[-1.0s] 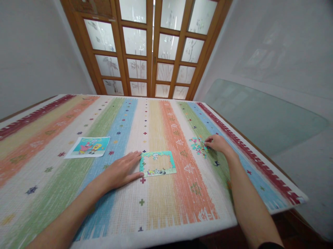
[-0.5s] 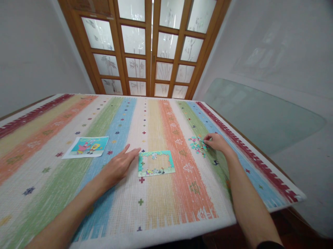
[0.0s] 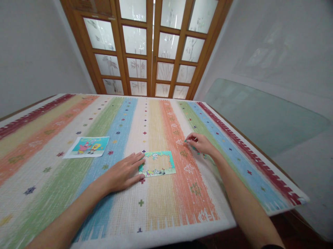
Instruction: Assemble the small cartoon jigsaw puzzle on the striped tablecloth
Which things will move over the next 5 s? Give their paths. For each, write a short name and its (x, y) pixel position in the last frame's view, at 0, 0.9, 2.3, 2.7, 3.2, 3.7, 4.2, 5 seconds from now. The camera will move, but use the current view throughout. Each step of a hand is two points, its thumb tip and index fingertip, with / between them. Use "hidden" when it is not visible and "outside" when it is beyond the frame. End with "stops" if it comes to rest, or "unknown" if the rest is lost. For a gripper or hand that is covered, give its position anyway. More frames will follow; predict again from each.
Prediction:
teal and white puzzle piece: (186, 141) (161, 163) (158, 158) stops
right hand: (188, 142)/(187, 142) (163, 163)/(165, 163) (160, 160)/(158, 158) (160, 161)/(159, 159) (159, 160)/(159, 159) (162, 159)/(158, 159) (159, 161)/(155, 161) (186, 142)/(184, 142)

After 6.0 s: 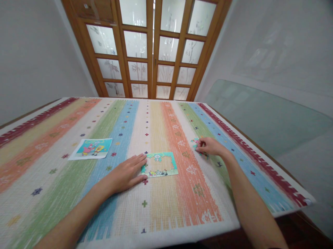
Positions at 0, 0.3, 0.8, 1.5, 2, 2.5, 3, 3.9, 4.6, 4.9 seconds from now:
multicolored puzzle piece: (195, 147) (180, 148) (165, 163) (156, 169) stops
right hand: (195, 150)/(200, 149) (180, 149)/(180, 151) (165, 161)/(162, 164) (159, 166)/(154, 171) (158, 168)/(156, 169) (164, 156)/(163, 158) (210, 136)/(206, 136) (206, 150)/(208, 146) (202, 152)/(206, 147) (202, 155)/(209, 151)

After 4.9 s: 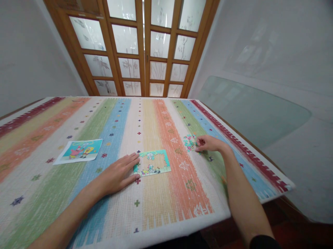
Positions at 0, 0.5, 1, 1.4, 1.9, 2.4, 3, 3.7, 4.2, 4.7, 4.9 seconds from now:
pink and teal puzzle piece: hidden hidden hidden hidden hidden hidden (187, 139) (183, 143) (169, 146) (150, 160) (149, 162)
right hand: (194, 151)/(201, 146) (201, 151)/(200, 147) (198, 148)/(196, 146) (196, 150)/(198, 149) (194, 146)/(194, 145) (191, 143)/(192, 143) (187, 141)/(185, 140) (184, 144)/(184, 143) (169, 148)/(168, 147) (151, 162)/(149, 161) (151, 163)/(148, 162)

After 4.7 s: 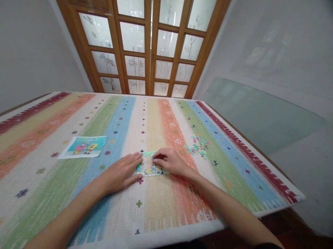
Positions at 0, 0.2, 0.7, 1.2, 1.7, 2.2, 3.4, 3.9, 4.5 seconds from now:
yellow patterned puzzle piece: hidden hidden hidden hidden hidden hidden (195, 144) (194, 144) (167, 155)
right hand: (154, 162)/(152, 161) (154, 163)/(151, 162) (153, 163)/(151, 160) (153, 163)/(152, 162) (155, 164)/(152, 165) (175, 146)/(174, 148) (195, 147)/(197, 148) (193, 145)/(194, 143) (166, 156)/(165, 155)

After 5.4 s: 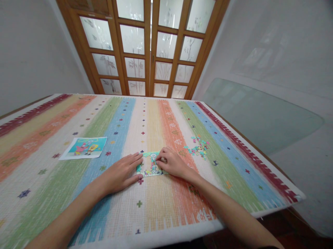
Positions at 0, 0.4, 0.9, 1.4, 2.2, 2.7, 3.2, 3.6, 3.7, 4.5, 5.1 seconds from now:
right hand: (159, 162)/(156, 163) (159, 164)/(158, 167) (159, 162)/(157, 166) (174, 149)/(169, 150) (201, 141)/(199, 142) (206, 145)/(203, 142) (203, 144)/(201, 142) (195, 146)/(193, 145) (196, 148)/(192, 146) (200, 148)/(198, 147) (207, 147)/(203, 147)

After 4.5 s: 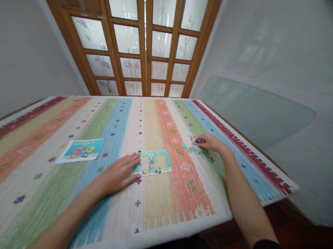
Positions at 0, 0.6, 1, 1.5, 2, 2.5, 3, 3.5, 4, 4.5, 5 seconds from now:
right hand: (197, 145)/(195, 144) (204, 145)/(200, 145) (205, 147)/(202, 145) (200, 151)/(201, 149) (195, 146)/(199, 147) (186, 147)/(191, 148) (202, 160)/(200, 151) (201, 149)/(201, 145) (201, 144)/(198, 142) (197, 144)/(193, 145) (195, 146)/(191, 145)

